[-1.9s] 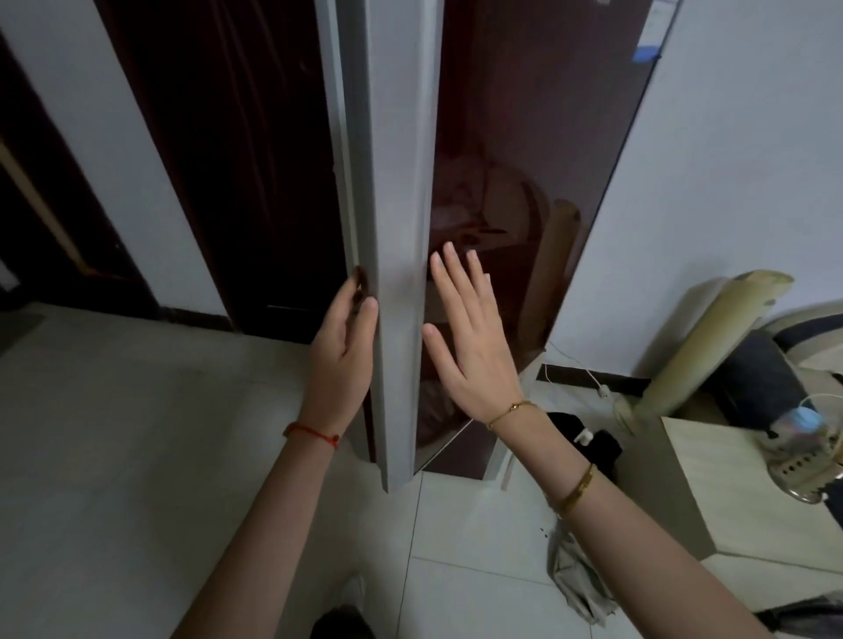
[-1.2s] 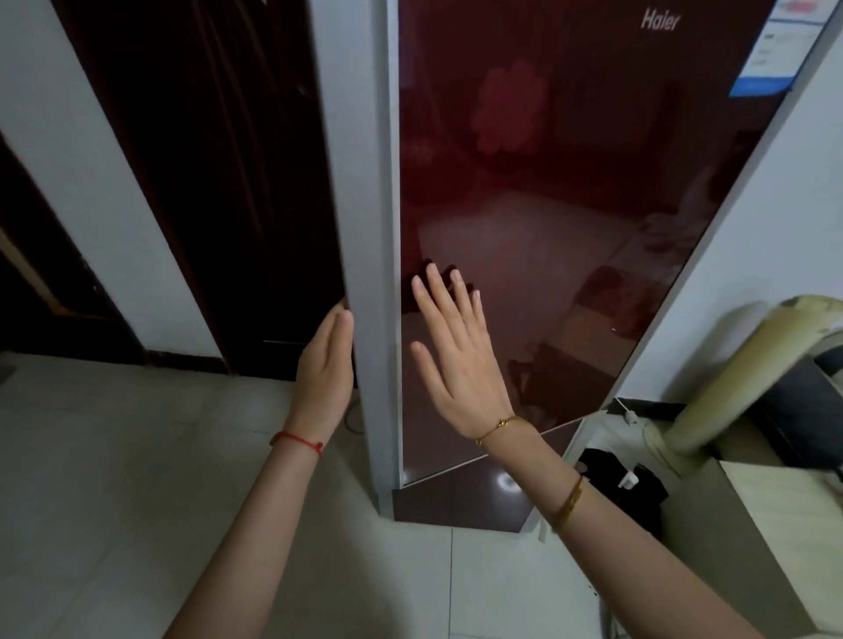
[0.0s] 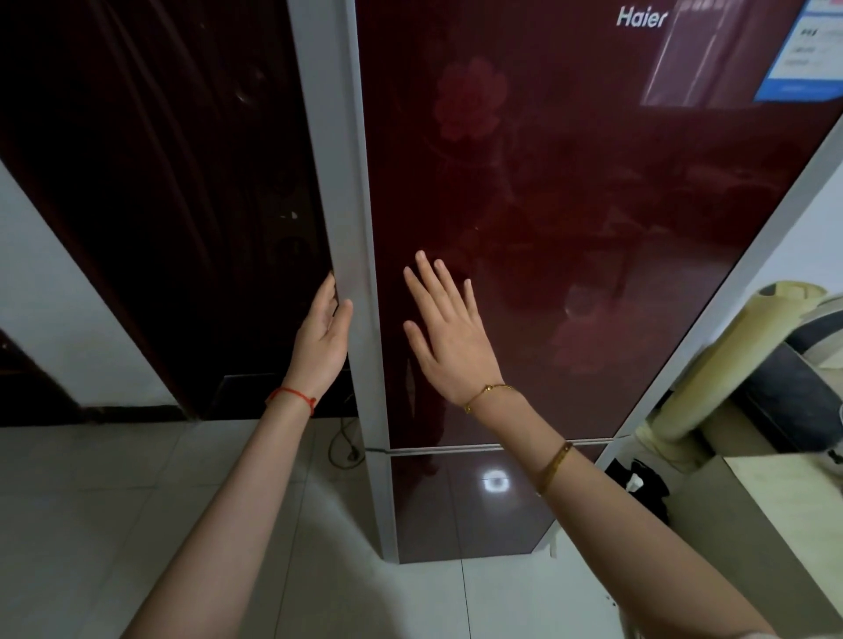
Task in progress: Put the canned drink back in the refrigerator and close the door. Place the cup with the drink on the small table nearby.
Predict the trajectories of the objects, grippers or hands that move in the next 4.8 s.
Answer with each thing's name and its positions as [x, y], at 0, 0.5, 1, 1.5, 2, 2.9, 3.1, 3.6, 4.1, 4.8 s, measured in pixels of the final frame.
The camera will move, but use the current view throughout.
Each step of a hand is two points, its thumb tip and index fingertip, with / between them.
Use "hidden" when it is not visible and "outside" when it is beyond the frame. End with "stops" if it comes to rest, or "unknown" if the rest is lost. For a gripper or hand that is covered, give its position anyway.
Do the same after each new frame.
dark red upper refrigerator door: [556, 200] [576, 245] [576, 245] [576, 245] [576, 245] hidden hidden hidden hidden hidden
left hand: [352, 298]/[340, 266] [372, 352]/[354, 311] [463, 428]/[466, 383] [534, 534]/[562, 493] outside unknown
right hand: [411, 319]/[413, 268] [457, 361]/[467, 307] [571, 445]/[584, 399] outside/[698, 605] outside unknown

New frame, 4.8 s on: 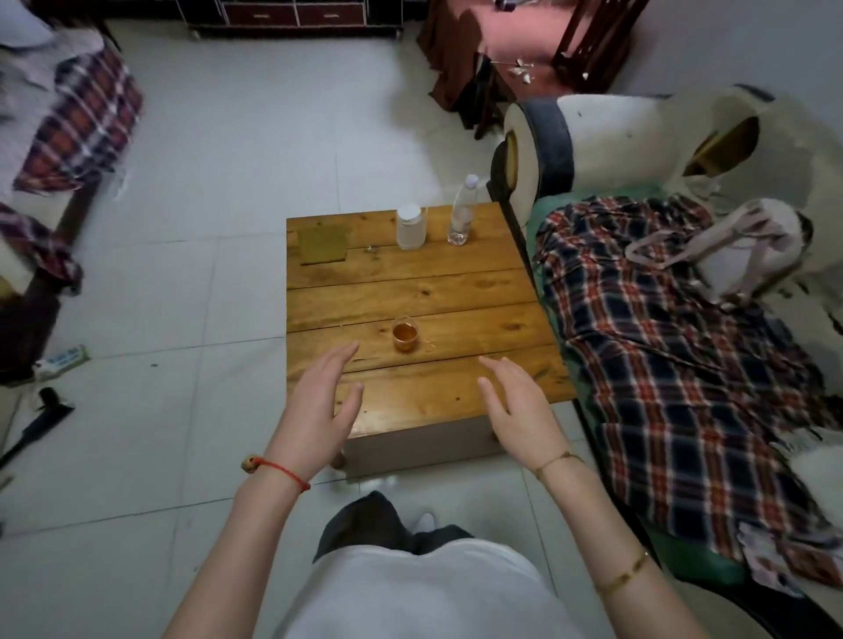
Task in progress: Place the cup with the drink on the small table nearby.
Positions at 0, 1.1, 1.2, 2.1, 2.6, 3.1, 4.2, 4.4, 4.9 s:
clear plastic cup of amber drink: [404, 336] [404, 336] [404, 336] [406, 333] [403, 325] [365, 343] outside outside outside
left hand: [362, 383]/[358, 342] [383, 318]/[370, 288] [387, 328]/[373, 298] [415, 338]/[400, 322] [415, 331]/[396, 313] [382, 357]/[355, 330] outside outside outside
right hand: [482, 378]/[480, 356] [452, 298]/[446, 296] [445, 305]/[441, 304] [423, 335]/[415, 337] [420, 330]/[412, 335] [391, 337]/[380, 350] outside outside outside

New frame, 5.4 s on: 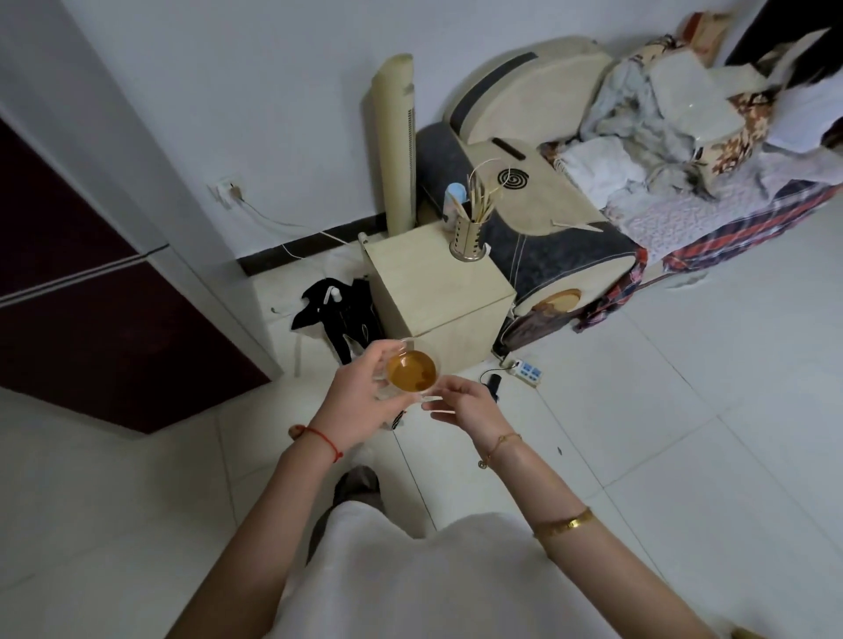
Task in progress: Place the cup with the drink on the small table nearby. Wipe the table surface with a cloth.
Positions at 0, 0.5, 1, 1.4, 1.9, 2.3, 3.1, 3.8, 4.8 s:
clear plastic cup of amber drink: [411, 370] [391, 247] [413, 220] [424, 244] [426, 277] stops
left hand: [422, 397]/[410, 345] [388, 262]/[391, 229] [410, 228]/[415, 204] [425, 250]/[427, 233] [427, 279]/[426, 262] [426, 281]/[425, 266] [401, 242]/[405, 227] [393, 240]/[407, 218] [419, 473]/[464, 465]
right hand: [439, 396]/[425, 393] [404, 277]/[393, 266] [420, 248]/[416, 236] [430, 269]/[427, 258] [431, 291]/[430, 285] [433, 294]/[432, 288] [443, 257]/[453, 251] [454, 268]/[474, 257] [416, 625]/outside

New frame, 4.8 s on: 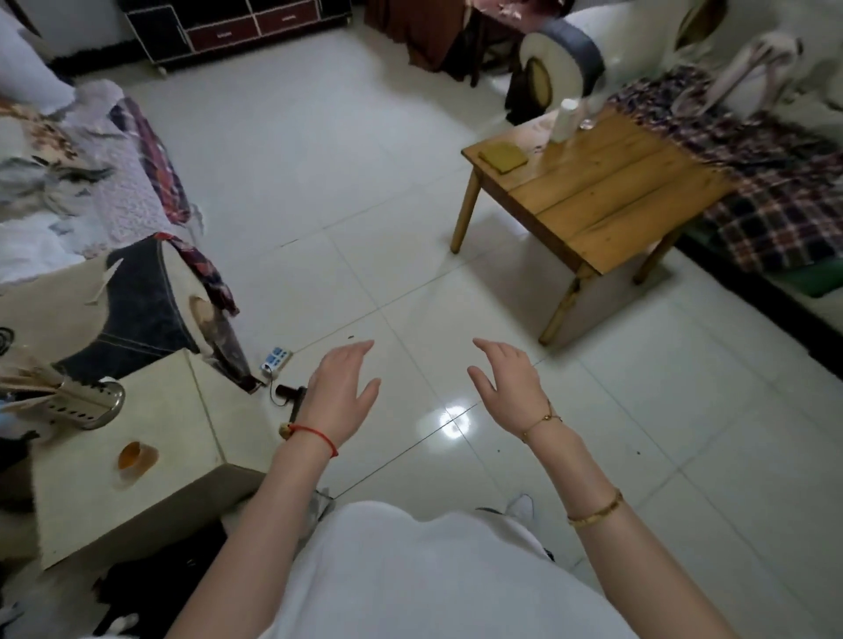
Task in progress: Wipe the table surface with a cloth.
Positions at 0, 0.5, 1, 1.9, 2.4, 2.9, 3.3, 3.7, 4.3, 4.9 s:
olive-yellow cloth: [502, 157] [502, 157] [502, 157] [502, 157] [502, 157] [502, 157] [502, 157] [502, 157] [502, 156] [550, 150]
left hand: [374, 379]/[366, 343] [593, 307]/[586, 277] [703, 246]/[695, 222] [714, 134]/[702, 119] [698, 110]/[681, 98] [651, 122]/[634, 114] [565, 132]/[553, 131] [514, 153]/[502, 156] [502, 162]/[499, 168] [549, 158]/[541, 157]
right hand: [473, 365]/[477, 340] [722, 312]/[720, 295] [822, 279]/[818, 270] [791, 132]/[783, 129] [747, 86]/[731, 86] [684, 98]/[669, 99] [595, 103]/[586, 109] [533, 136]/[530, 142] [517, 157]/[522, 154] [556, 133]/[552, 133]

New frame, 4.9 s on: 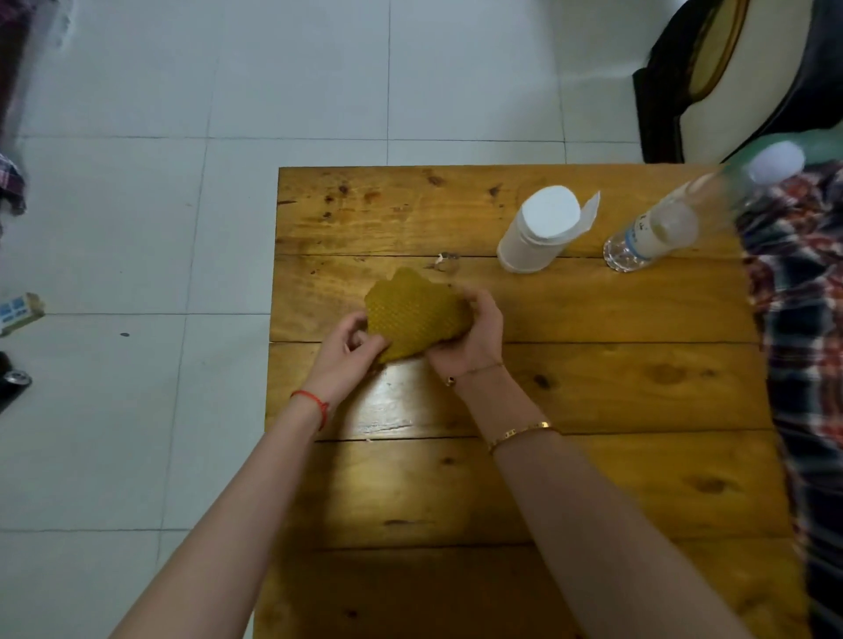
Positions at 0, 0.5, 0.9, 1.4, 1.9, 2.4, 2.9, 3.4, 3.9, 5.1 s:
olive-yellow cloth: [416, 314] [596, 397] [750, 527] [604, 568] [601, 589] [574, 545] [575, 492] [594, 479] [563, 448] [566, 413]
left hand: [387, 336]/[383, 316] [431, 455]/[424, 408] [488, 585]/[475, 529] [468, 583]/[458, 535] [454, 530]/[444, 486] [453, 528]/[442, 482] [450, 529]/[442, 481] [432, 498]/[427, 452] [424, 444]/[418, 400] [424, 445]/[420, 397]
right hand: [443, 287]/[432, 279] [626, 400]/[626, 388] [740, 570]/[735, 539] [600, 627]/[591, 557] [563, 601]/[581, 543] [542, 548]/[571, 499] [550, 484]/[588, 447] [561, 471]/[595, 432] [527, 454]/[548, 406] [536, 410]/[560, 371]

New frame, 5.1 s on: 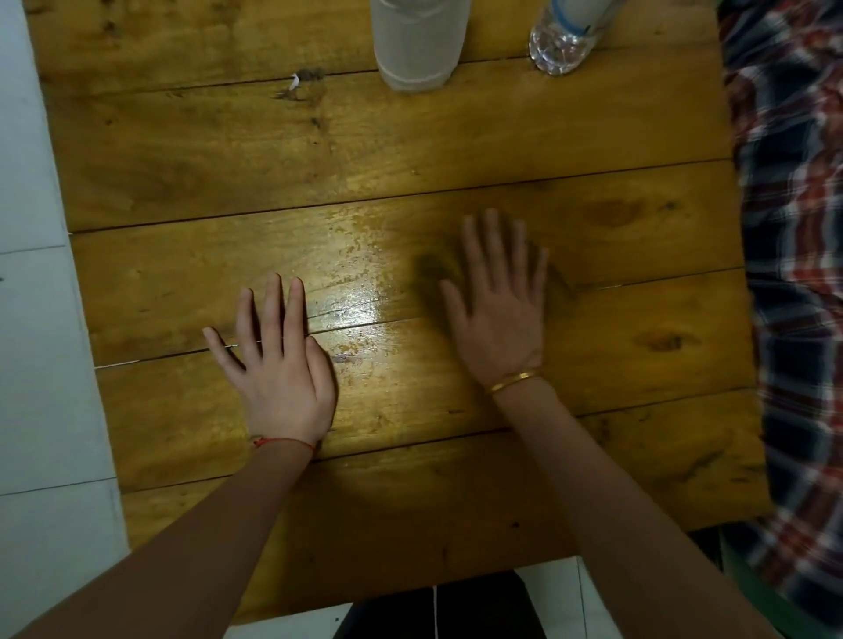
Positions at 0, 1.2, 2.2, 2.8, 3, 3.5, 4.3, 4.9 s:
olive-yellow cloth: [490, 279] [426, 474] [492, 357] [405, 254] [533, 243] [422, 390] [455, 398] [449, 528]
left hand: [307, 341]/[291, 281] [329, 448]/[303, 398] [316, 345]/[297, 293] [317, 348]/[297, 291] [317, 349]/[298, 291] [316, 349]/[294, 295] [353, 536]/[322, 487] [401, 549]/[370, 525]
right hand: [449, 280]/[477, 225] [382, 496]/[389, 438] [449, 358]/[464, 301] [360, 264]/[373, 205] [491, 236]/[523, 186] [377, 411]/[383, 352] [401, 405]/[420, 347] [506, 514]/[515, 485]

